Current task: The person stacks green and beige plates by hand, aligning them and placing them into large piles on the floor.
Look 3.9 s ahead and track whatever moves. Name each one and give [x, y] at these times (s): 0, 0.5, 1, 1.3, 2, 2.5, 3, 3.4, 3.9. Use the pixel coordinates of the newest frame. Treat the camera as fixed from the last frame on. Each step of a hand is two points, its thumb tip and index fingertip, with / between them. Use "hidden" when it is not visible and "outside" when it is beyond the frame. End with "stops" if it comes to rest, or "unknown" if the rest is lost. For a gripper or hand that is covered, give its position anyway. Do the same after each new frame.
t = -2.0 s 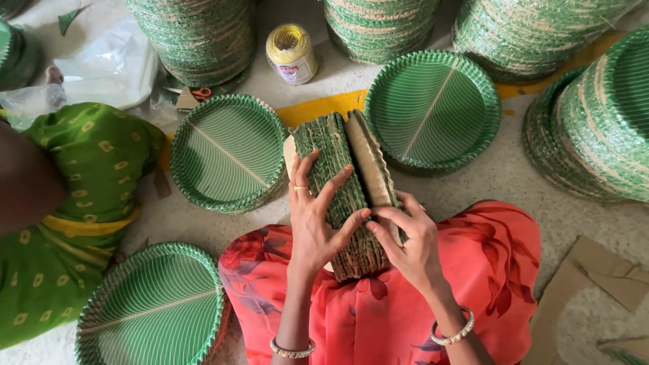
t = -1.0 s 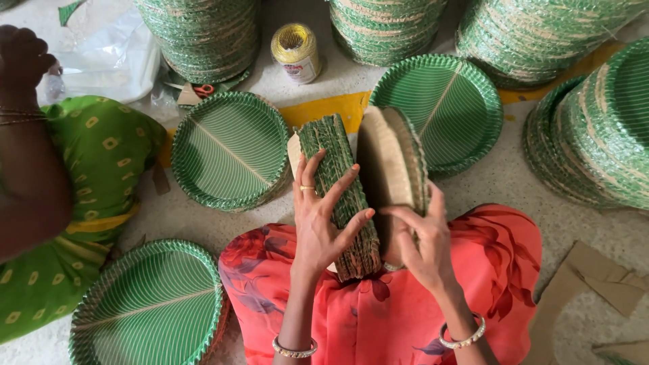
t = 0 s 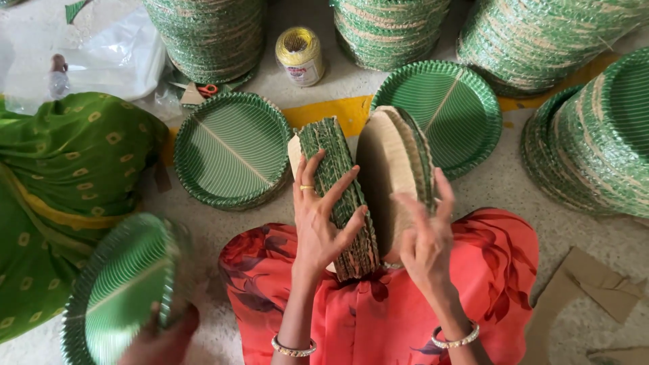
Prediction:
thick stack of green and beige plates: [390, 180] [388, 178] [384, 176] [381, 176] [375, 176] [373, 177] [388, 178] [375, 179] [380, 175]
left hand: [363, 212]/[354, 171] [368, 213]/[352, 170] [362, 211]/[350, 172] [364, 211]/[354, 174] [364, 213]/[360, 175] [366, 213]/[360, 175] [363, 223]/[359, 177] [361, 220]/[358, 180] [366, 232]/[362, 185]
right hand: [420, 219]/[410, 193] [418, 215]/[404, 200] [397, 213]/[391, 210] [381, 226]/[381, 216] [372, 228]/[378, 222] [368, 241]/[371, 229] [411, 227]/[393, 209] [377, 233]/[381, 230] [366, 220]/[374, 210]

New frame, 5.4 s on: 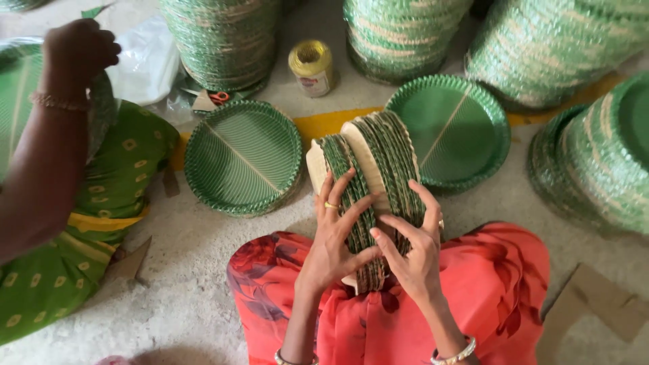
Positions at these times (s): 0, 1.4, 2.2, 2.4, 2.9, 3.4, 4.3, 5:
thick stack of green and beige plates: [387, 182] [131, 281] [180, 269] stops
thinner stack of green and beige plates: [343, 211] [339, 191] [344, 212] [352, 212] [353, 212] [346, 211] [361, 206] [355, 207]
left hand: [383, 248]/[373, 198] [396, 224]/[387, 190] [374, 229]/[367, 191] [372, 226]/[367, 192] [368, 225]/[365, 193] [362, 226]/[357, 193] [356, 225]/[350, 189] [370, 236]/[360, 197]
right hand: [374, 233]/[381, 217] [188, 298]/[186, 299] [381, 247]/[384, 228] [392, 240]/[400, 221] [378, 243]/[380, 229] [366, 243]/[366, 233] [411, 235]/[391, 214] [374, 242]/[384, 236]

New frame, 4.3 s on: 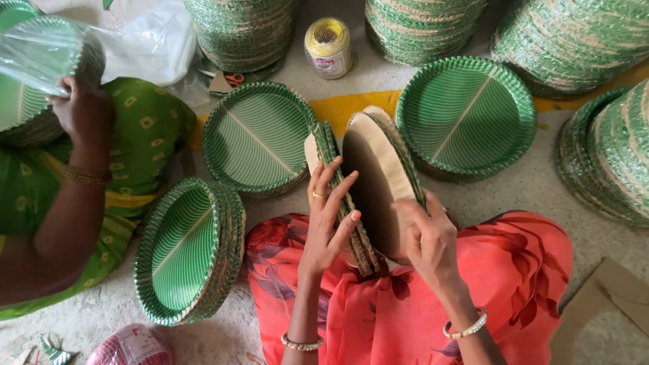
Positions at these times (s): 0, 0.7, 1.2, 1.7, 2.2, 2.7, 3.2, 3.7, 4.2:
thinner stack of green and beige plates: [367, 193] [361, 194] [359, 191] [363, 191] [374, 191] [366, 190] [369, 187] [377, 186] [336, 189]
left hand: [360, 212]/[355, 175] [375, 223]/[365, 183] [367, 218]/[359, 179] [366, 220]/[362, 176] [364, 220]/[345, 169] [362, 221]/[341, 171] [360, 220]/[336, 171] [350, 219]/[328, 171] [313, 233]/[294, 208]
right hand: [419, 223]/[398, 201] [380, 229]/[391, 223] [369, 238]/[371, 223] [381, 230]/[373, 218] [402, 217]/[407, 193] [372, 233]/[374, 222] [370, 237]/[373, 218] [403, 224]/[393, 220] [358, 268]/[337, 238]

